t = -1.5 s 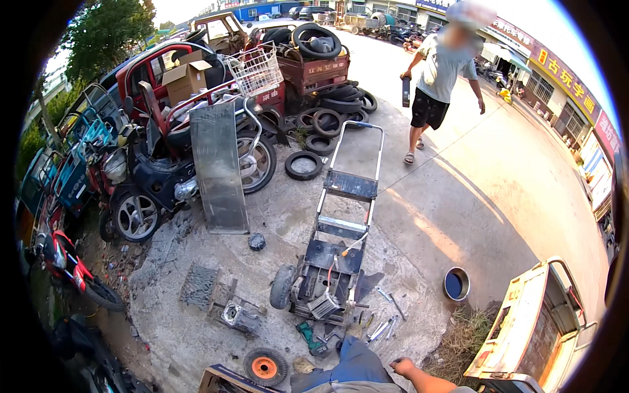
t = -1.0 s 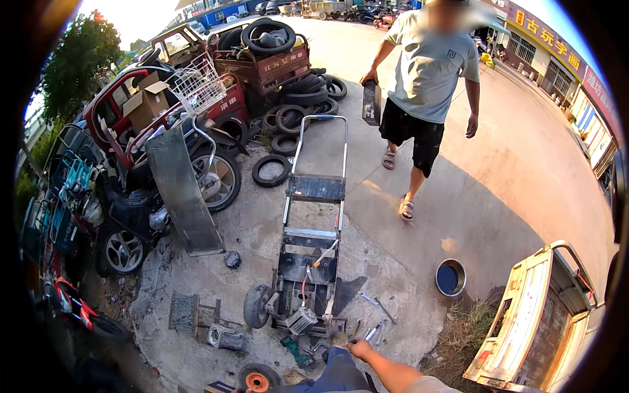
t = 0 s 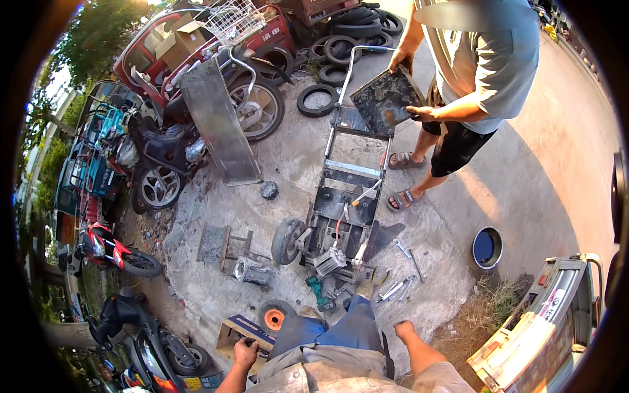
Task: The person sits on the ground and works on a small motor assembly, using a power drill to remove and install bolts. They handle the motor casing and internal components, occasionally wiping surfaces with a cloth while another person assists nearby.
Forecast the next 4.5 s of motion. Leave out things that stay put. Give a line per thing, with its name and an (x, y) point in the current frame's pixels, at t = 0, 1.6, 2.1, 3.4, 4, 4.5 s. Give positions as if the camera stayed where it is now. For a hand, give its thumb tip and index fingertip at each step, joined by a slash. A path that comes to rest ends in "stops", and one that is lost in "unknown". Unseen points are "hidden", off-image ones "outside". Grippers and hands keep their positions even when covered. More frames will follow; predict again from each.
left hand: (256, 340)/(255, 340) (262, 296)/(261, 298) stops
right hand: (391, 324)/(395, 323) (379, 304)/(385, 302) (379, 308)/(384, 307) (373, 308)/(379, 306) stops

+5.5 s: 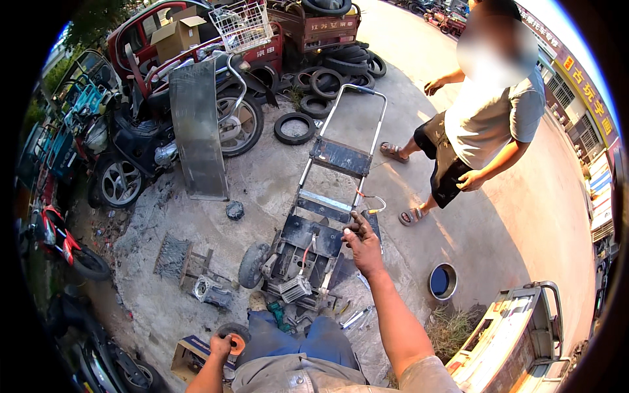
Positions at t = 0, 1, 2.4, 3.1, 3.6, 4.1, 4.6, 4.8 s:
left hand: (231, 334)/(231, 335) (262, 340)/(261, 340) (301, 316)/(303, 315) stops
right hand: (344, 239)/(354, 218) (323, 328)/(327, 322) (300, 295)/(292, 283) stops

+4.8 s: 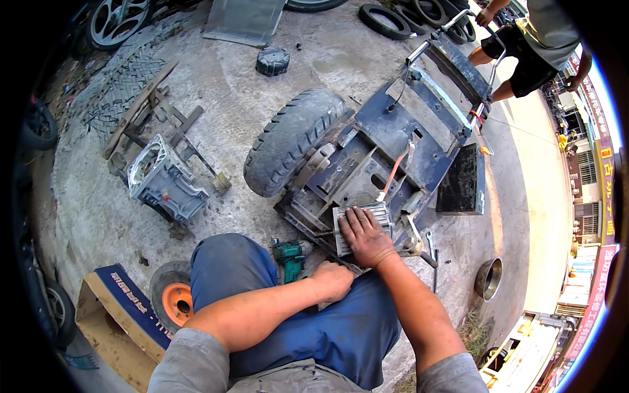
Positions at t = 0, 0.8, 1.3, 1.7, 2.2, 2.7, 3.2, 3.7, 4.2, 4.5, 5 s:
left hand: (346, 288)/(344, 278) (342, 283)/(342, 281) (342, 284)/(340, 282) (343, 286)/(339, 281) (344, 286)/(339, 280) (343, 286)/(339, 281) (343, 286)/(338, 280) (343, 285)/(336, 281) (341, 267)/(333, 262) (349, 261)/(343, 255) (349, 262)/(343, 254)

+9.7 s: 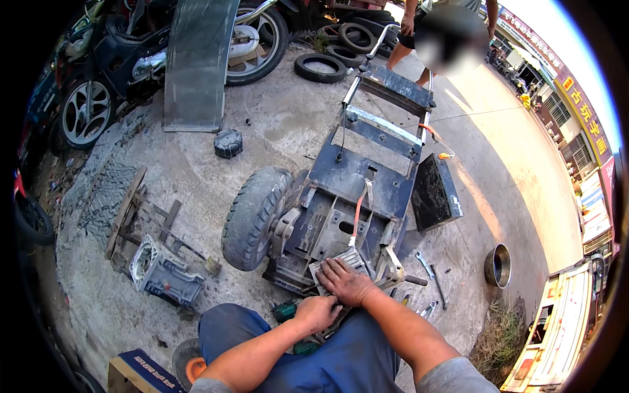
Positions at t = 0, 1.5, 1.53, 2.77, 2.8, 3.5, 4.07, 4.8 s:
left hand: (341, 308)/(332, 307) (311, 292)/(311, 290) (312, 291)/(311, 290) (319, 281)/(314, 273) (319, 282)/(314, 274) (324, 274)/(325, 262) (319, 292)/(315, 284) (315, 293)/(313, 292)
right hand: (334, 291)/(319, 271) (337, 286)/(325, 269) (338, 286)/(326, 269) (332, 285)/(317, 266) (332, 286)/(318, 267) (329, 276)/(319, 261) (336, 291)/(321, 272) (334, 292)/(320, 272)

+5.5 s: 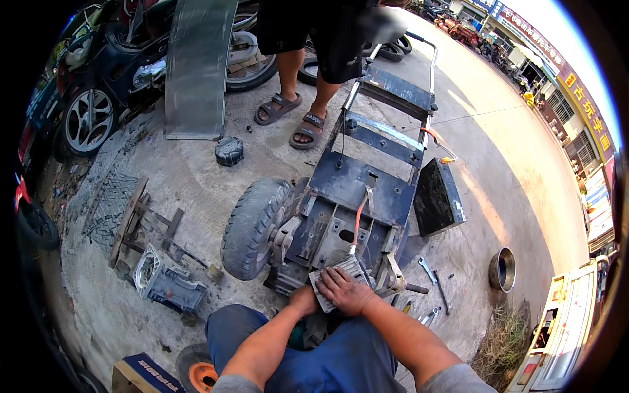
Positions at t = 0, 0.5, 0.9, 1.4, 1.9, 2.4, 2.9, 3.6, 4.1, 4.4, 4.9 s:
silver finned electric motor: (338, 282) (343, 282) (345, 277) (346, 276) (348, 278) (346, 279) (343, 277) (341, 279) (346, 275) stops
left hand: (320, 297)/(317, 293) (300, 282)/(295, 272) (201, 310)/(201, 306) (162, 308)/(162, 305) (149, 279)/(142, 278) (152, 261)/(145, 265) (244, 285)/(240, 278) (312, 281)/(316, 291) (329, 270)/(337, 280) (329, 269)/(337, 278) (320, 272)/(326, 281)
right hand: (334, 298)/(320, 281) (337, 294)/(325, 278) (341, 294)/(328, 273) (348, 302)/(330, 270) (346, 299)/(330, 272) (346, 302)/(329, 271) (346, 304)/(325, 268) (341, 306)/(325, 270) (362, 297)/(352, 250) (363, 299)/(354, 247) (347, 302)/(345, 260)

